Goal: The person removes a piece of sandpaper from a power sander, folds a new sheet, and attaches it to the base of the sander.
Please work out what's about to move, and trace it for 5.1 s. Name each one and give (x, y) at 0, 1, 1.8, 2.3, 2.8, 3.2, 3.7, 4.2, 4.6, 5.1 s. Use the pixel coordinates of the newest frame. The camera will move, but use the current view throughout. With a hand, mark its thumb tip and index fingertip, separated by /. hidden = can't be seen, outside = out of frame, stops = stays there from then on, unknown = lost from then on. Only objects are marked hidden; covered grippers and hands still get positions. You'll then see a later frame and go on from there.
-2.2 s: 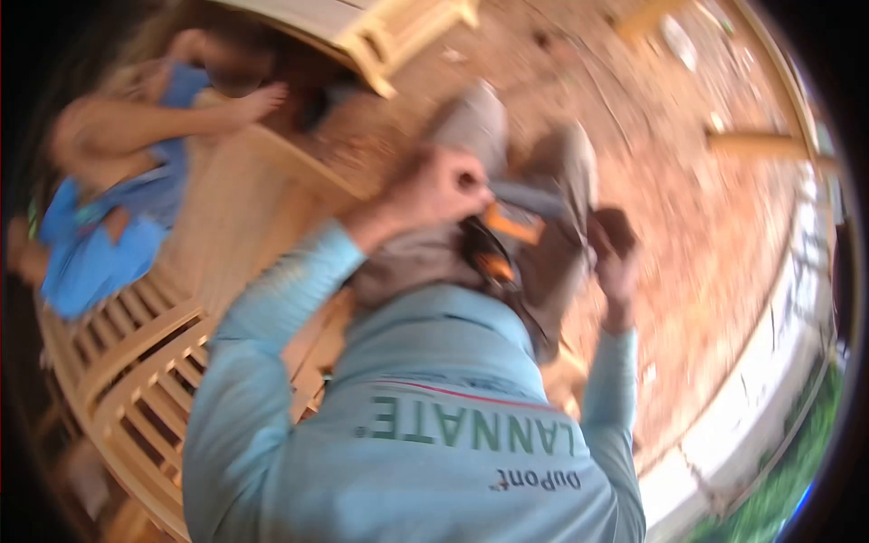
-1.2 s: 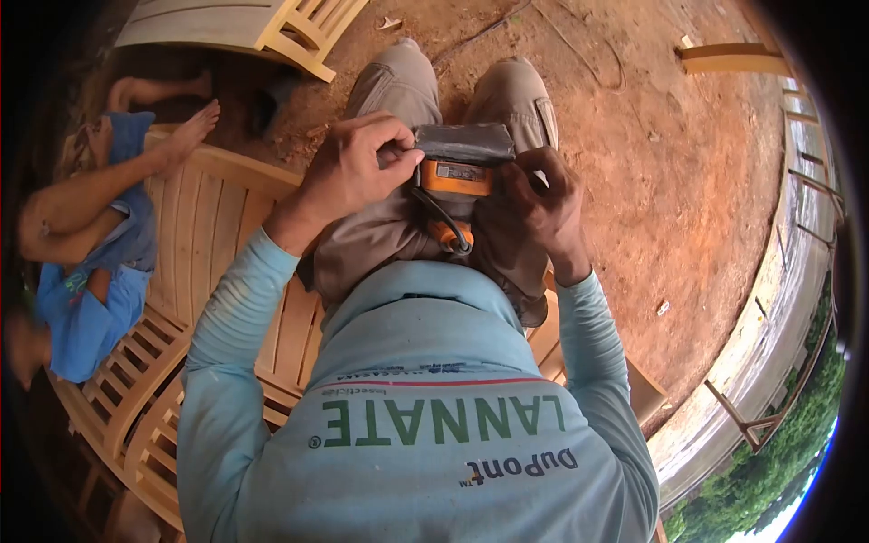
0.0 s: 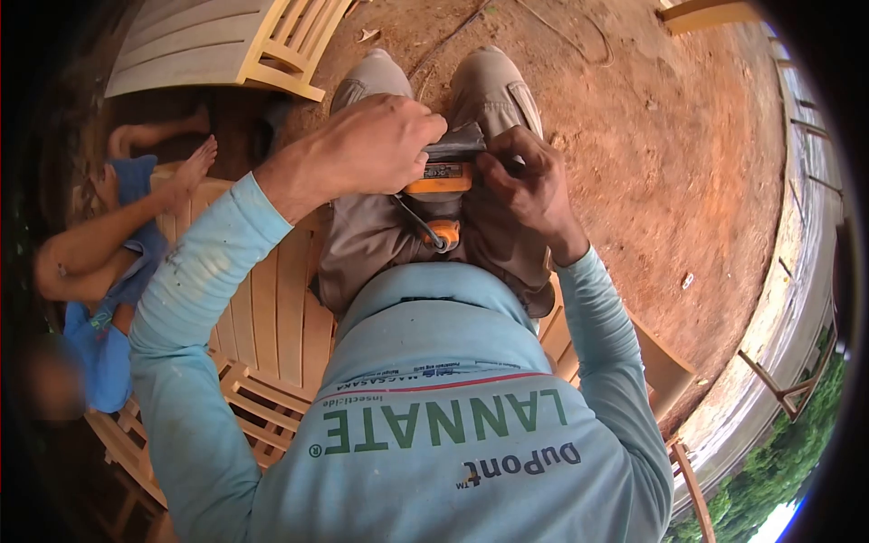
dark gray sandpaper sheet with yellow backing: (456, 140) (465, 141) (461, 142) (461, 142) (438, 144) (434, 146) (436, 145) (436, 146) (435, 159) (436, 155)
left hand: (415, 153)/(415, 140) (423, 145)/(425, 136) (422, 151)/(425, 136) (423, 150)/(427, 135) (388, 167)/(381, 158) (387, 162)/(377, 157) (390, 163)/(382, 157) (388, 167)/(381, 161) (382, 174)/(372, 162) (402, 185)/(386, 155)

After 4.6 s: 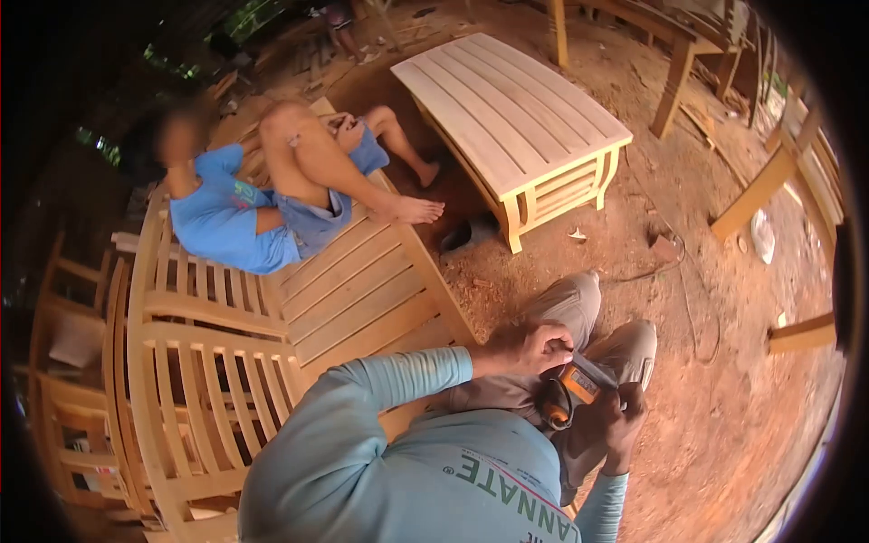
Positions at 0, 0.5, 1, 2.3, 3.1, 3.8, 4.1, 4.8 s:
left hand: (569, 359)/(567, 347) (573, 373)/(573, 349) (568, 375)/(569, 361) (573, 355)/(572, 347) (573, 360)/(574, 346) (558, 382)/(562, 358) (558, 383)/(560, 357) (562, 365)/(569, 352)
right hand: (612, 392)/(617, 396) (618, 390)/(621, 387) (615, 392)/(618, 392) (618, 396)/(621, 393) (610, 399)/(622, 382) (596, 407)/(607, 387) (590, 407)/(609, 385) (608, 396)/(618, 389)

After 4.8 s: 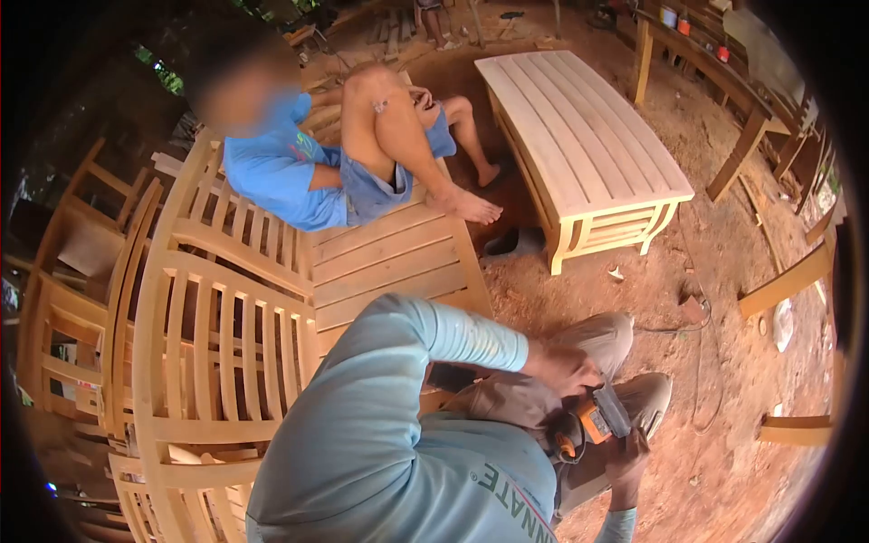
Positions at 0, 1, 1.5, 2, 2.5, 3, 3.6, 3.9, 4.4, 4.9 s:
orange and black power sander: (591, 424) (575, 428) (579, 430) (573, 439) (605, 410) (582, 426) (589, 419) (601, 408) (604, 402) (607, 403)
dark gray sandpaper sheet with yellow backing: (612, 410) (636, 410) (646, 410) (644, 420) (643, 428) (639, 424) (647, 391) (647, 384) (699, 401) (616, 482)
left hand: (581, 397)/(590, 387) (617, 397)/(617, 402) (613, 397)/(619, 391) (609, 400)/(619, 385) (599, 400)/(599, 393) (596, 396)/(589, 386) (620, 343)/(618, 345) (615, 340)/(618, 342) (616, 325)/(620, 331) (580, 399)/(626, 380)
right hand: (612, 438)/(623, 434) (598, 449)/(618, 439) (637, 426)/(633, 407) (626, 422)/(630, 420) (611, 436)/(621, 436) (622, 441)/(618, 443) (634, 429)/(640, 416) (632, 424)/(653, 408) (686, 407)/(692, 400) (614, 441)/(618, 427)

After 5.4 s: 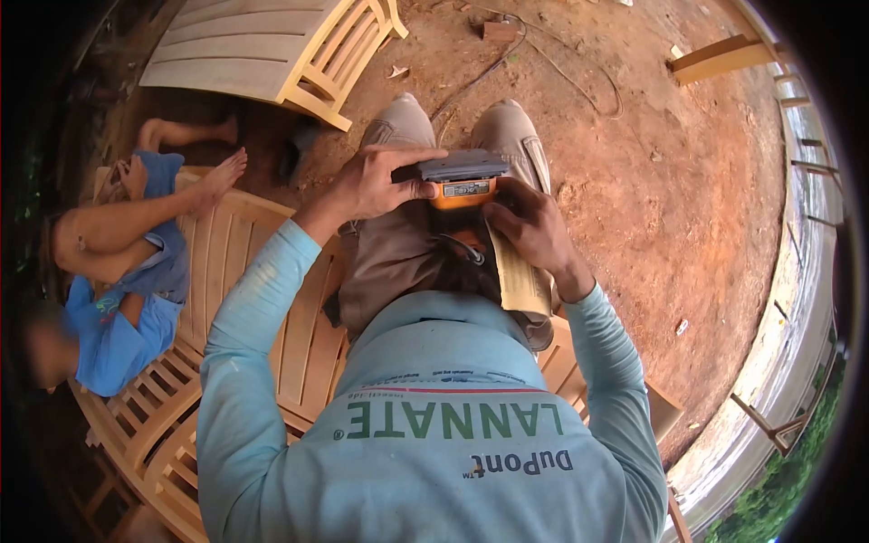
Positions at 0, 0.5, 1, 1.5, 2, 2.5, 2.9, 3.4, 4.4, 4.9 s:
orange and black power sander: (463, 194) (463, 209) (460, 189) (452, 204) (455, 209) stops
dark gray sandpaper sheet with yellow backing: (520, 276) (520, 276) (520, 276) (520, 276) (520, 276) (520, 276) (520, 276) (521, 222) (491, 125) (487, 130)
left hand: (438, 195)/(442, 155) (439, 198)/(439, 176) (434, 162)/(438, 154) (427, 181)/(410, 179) (439, 221)/(420, 192) (437, 215)/(417, 196) (431, 215)/(405, 208) (401, 153)/(421, 157) (398, 126)/(432, 133) (419, 131)/(435, 144)
right hand: (489, 208)/(490, 188) (489, 224)/(493, 206) (488, 212)/(494, 199) (472, 220)/(491, 197) (470, 229)/(497, 196) (469, 226)/(494, 216) (474, 222)/(484, 212) (554, 145)/(548, 159) (548, 130)/(536, 122) (538, 132)/(531, 106)

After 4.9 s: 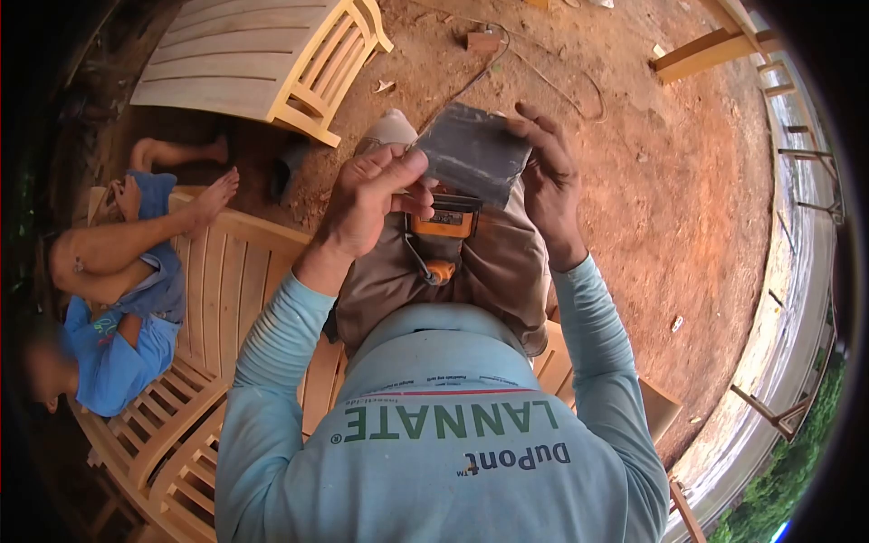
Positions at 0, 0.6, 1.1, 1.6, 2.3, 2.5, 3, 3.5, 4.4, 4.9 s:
dark gray sandpaper sheet with yellow backing: (471, 152) (444, 161) (445, 163) (445, 166) (450, 171) (454, 167) (459, 166) (456, 168) (457, 169) (444, 184)
left hand: (407, 150)/(424, 161) (418, 165)/(421, 163) (417, 188)/(399, 148) (411, 202)/(400, 141) (416, 201)/(410, 143) (425, 197)/(413, 135) (443, 201)/(426, 133) (437, 203)/(426, 135) (427, 204)/(423, 143) (408, 201)/(401, 150)
right hand: (522, 144)/(515, 120) (526, 165)/(496, 169) (480, 202)/(486, 202) (481, 211)/(496, 205) (484, 214)/(496, 210) (481, 213)/(493, 209) (479, 218)/(493, 212) stops

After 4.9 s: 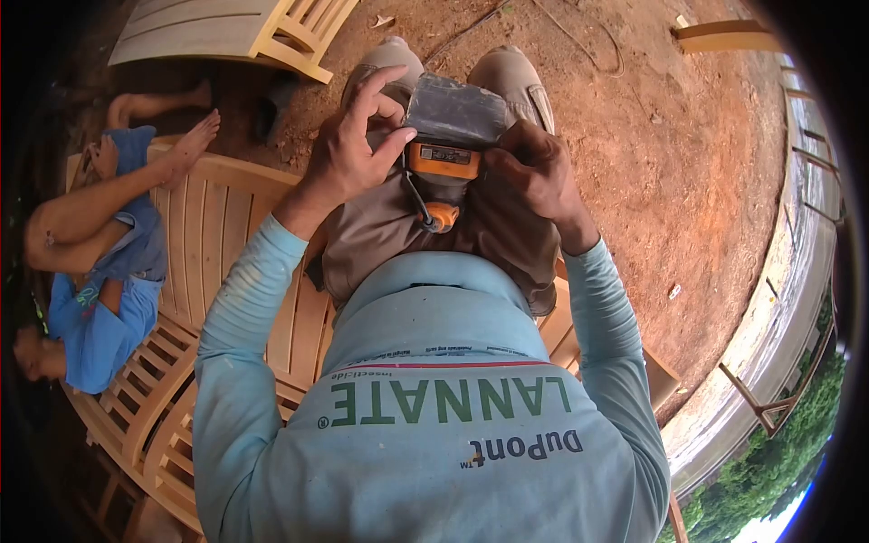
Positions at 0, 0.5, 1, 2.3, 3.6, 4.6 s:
orange and black power sander: (443, 167) (444, 169) (436, 170) (431, 169) stops
dark gray sandpaper sheet with yellow backing: (456, 111) (459, 113) (448, 116) (421, 122) stops
left hand: (408, 132)/(403, 71) (410, 134)/(416, 80) (409, 135)/(416, 82) (394, 138)/(385, 88) stops
right hand: (491, 158)/(503, 157) (496, 158)/(509, 158) (480, 147)/(484, 119) (458, 136)/(464, 123) (447, 135)/(447, 122) (437, 131)/(439, 118)

